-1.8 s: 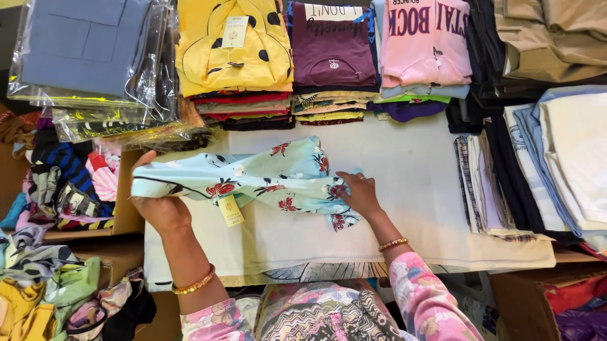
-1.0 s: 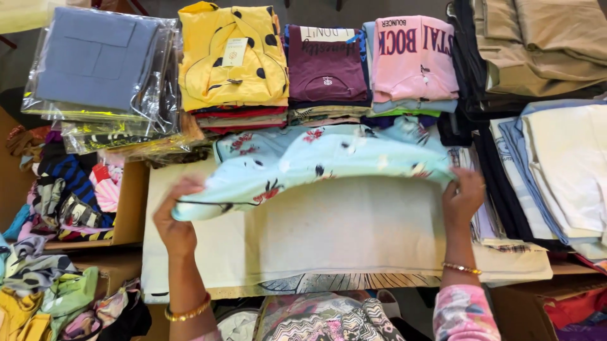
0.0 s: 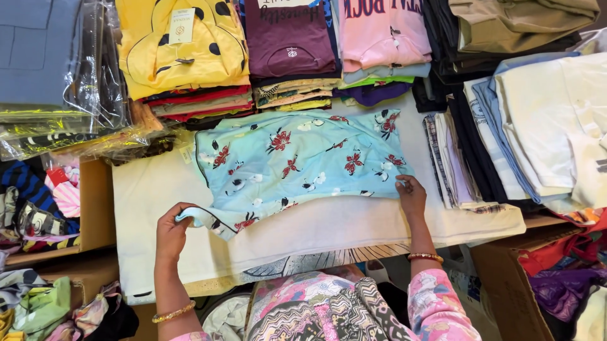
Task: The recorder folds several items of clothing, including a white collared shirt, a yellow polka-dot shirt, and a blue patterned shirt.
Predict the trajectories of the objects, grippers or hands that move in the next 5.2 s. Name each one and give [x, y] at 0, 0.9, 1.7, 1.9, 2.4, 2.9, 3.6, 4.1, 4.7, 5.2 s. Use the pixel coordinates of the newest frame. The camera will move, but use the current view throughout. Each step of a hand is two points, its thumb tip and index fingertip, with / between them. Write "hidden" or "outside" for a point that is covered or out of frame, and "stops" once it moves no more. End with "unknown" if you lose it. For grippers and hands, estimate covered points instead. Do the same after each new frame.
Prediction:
light blue floral shirt: [299, 163] [311, 149] [305, 186] [301, 179] [302, 98] [302, 167] [287, 178] [285, 175] [283, 179] [279, 178]
left hand: [193, 219]/[198, 211] [236, 184]/[224, 178] [207, 229]/[199, 205] [193, 218]/[193, 206] [129, 118]/[119, 105] [205, 218]/[203, 207] [245, 204]/[228, 187] [219, 208]/[215, 206] [261, 245]/[257, 227] [223, 252]/[231, 251]
right hand: [396, 183]/[398, 178] [409, 164]/[411, 159] [399, 212]/[398, 195] [406, 188]/[414, 177] [489, 85]/[495, 76] [423, 180]/[419, 171] [392, 194]/[390, 181] [382, 183]/[390, 175] [372, 213]/[371, 199] [389, 223]/[386, 213]

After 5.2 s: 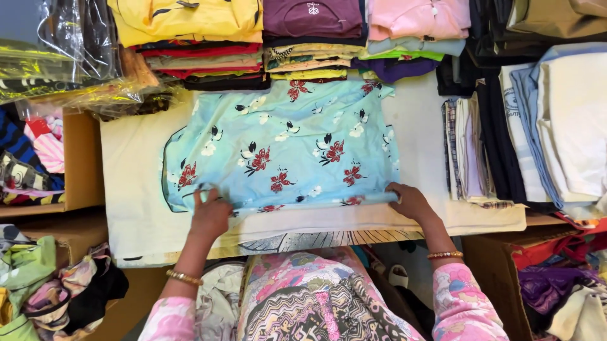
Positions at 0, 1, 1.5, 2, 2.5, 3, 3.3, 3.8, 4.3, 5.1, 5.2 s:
light blue floral shirt: [285, 147] [288, 142] [289, 136] [287, 140] [289, 141] [292, 155] stops
left hand: [220, 217]/[228, 217] [213, 206]/[180, 191] [194, 165]/[182, 162] [213, 204]/[199, 183] [191, 201]/[200, 195] [194, 223]/[204, 216] [272, 205]/[279, 188] [236, 202]/[226, 185] [254, 205]/[246, 184] [237, 173]/[235, 160] [235, 168]/[234, 158]
right hand: [392, 205]/[390, 195] [382, 171]/[395, 148] [383, 175]/[392, 154] [384, 179]/[394, 153] [406, 181]/[406, 166] [403, 205]/[400, 192] [337, 197]/[334, 181] [374, 177]/[387, 156] [363, 185]/[372, 162] [368, 182]/[376, 162] [368, 182]/[376, 162]

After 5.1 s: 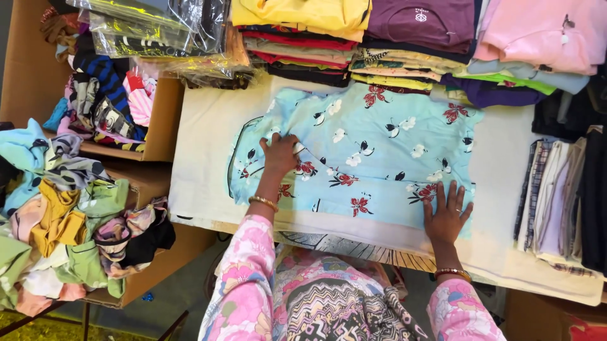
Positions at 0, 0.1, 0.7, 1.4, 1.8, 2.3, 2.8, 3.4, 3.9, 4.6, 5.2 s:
light blue floral shirt: [355, 156] [355, 156] [352, 155] [362, 151] [362, 151] [346, 149] [347, 172] [346, 170] [349, 170] [354, 171] [344, 171]
left hand: [295, 158]/[297, 145] [295, 153]/[296, 143] [316, 219]/[313, 199] [318, 196]/[309, 173] [307, 175]/[301, 160] [299, 99]/[295, 77] [263, 164]/[268, 152] [293, 151]/[291, 150] [296, 156]/[289, 140] [275, 197]/[271, 192] [270, 154]/[262, 158]
right hand: [425, 200]/[439, 182] [426, 200]/[440, 182] [423, 196]/[436, 179] [454, 207]/[472, 190] [464, 198]/[475, 182] [455, 119]/[453, 96] [456, 207]/[450, 190] [444, 171]/[453, 154] [459, 165]/[476, 157] [456, 195]/[462, 173] [463, 202]/[470, 179]

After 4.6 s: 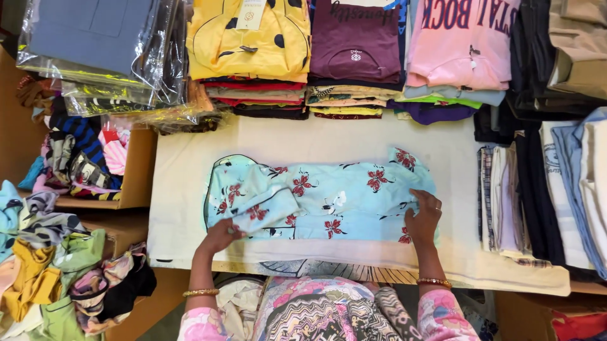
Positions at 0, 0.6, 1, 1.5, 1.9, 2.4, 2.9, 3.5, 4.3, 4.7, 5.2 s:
light blue floral shirt: [318, 199] [309, 200] [309, 199] [312, 198] [311, 207] [315, 202] [312, 200] [310, 198] [312, 186] [309, 185] [306, 188]
left hand: [244, 234]/[240, 229] [236, 192]/[228, 198] [234, 191]/[232, 190] [220, 196]/[217, 191] [212, 196]/[210, 190] [214, 174]/[215, 172] [217, 172]/[217, 171] [221, 169]/[219, 171] [221, 144]/[219, 143] [234, 162]/[223, 151] [298, 185]/[306, 174]
right hand: [411, 210]/[411, 190] [418, 216]/[420, 194] [412, 217]/[414, 202] [377, 179]/[361, 155] [411, 199]/[408, 187] [429, 189]/[434, 182] [424, 187]/[432, 182] [410, 185]/[422, 177] [435, 155]/[433, 153] [390, 172]/[396, 157] [387, 192]/[400, 177]

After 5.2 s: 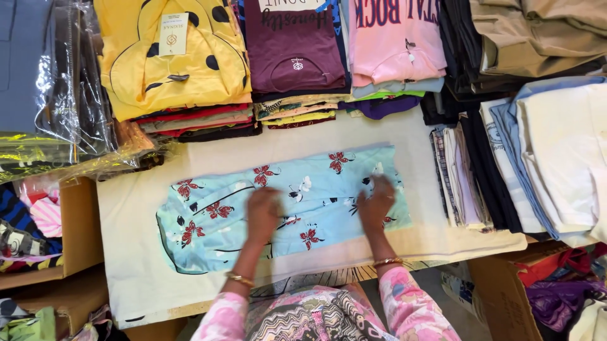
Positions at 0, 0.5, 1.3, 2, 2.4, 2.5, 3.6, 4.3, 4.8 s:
left hand: [274, 206]/[279, 193] [366, 211]/[378, 194] [349, 193]/[354, 191] [361, 191]/[356, 181] [375, 209]/[379, 195] [351, 194]/[350, 181] [375, 198]/[386, 189] [288, 222]/[293, 211] [235, 242]/[238, 232]
right hand: [363, 191]/[373, 174] [389, 193]/[411, 178] [353, 213]/[359, 188] [390, 190]/[392, 194] [403, 198]/[408, 194] [400, 202]/[410, 194] [390, 184]/[395, 158] [393, 200]/[397, 188] [352, 215]/[347, 200]

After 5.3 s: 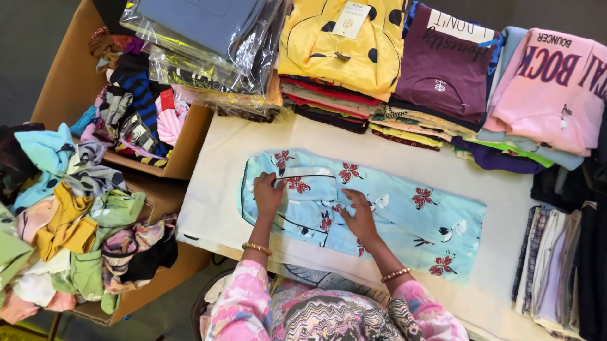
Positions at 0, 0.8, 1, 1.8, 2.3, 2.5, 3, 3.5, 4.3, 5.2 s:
left hand: [287, 183]/[277, 183] [283, 172]/[280, 172] [283, 171]/[278, 165] [275, 177]/[265, 160] [291, 204]/[275, 191] [285, 207]/[273, 201] [285, 207]/[268, 196] [287, 199]/[276, 191] [318, 207]/[323, 204] [316, 199]/[317, 193]
right hand: [340, 210]/[341, 190] [323, 217]/[324, 195] [325, 214]/[329, 191] [382, 225]/[389, 211] [408, 251]/[407, 240] [387, 243]/[384, 233] [326, 244]/[322, 226] [337, 239]/[334, 217] [368, 240]/[357, 221] [475, 259]/[479, 254]

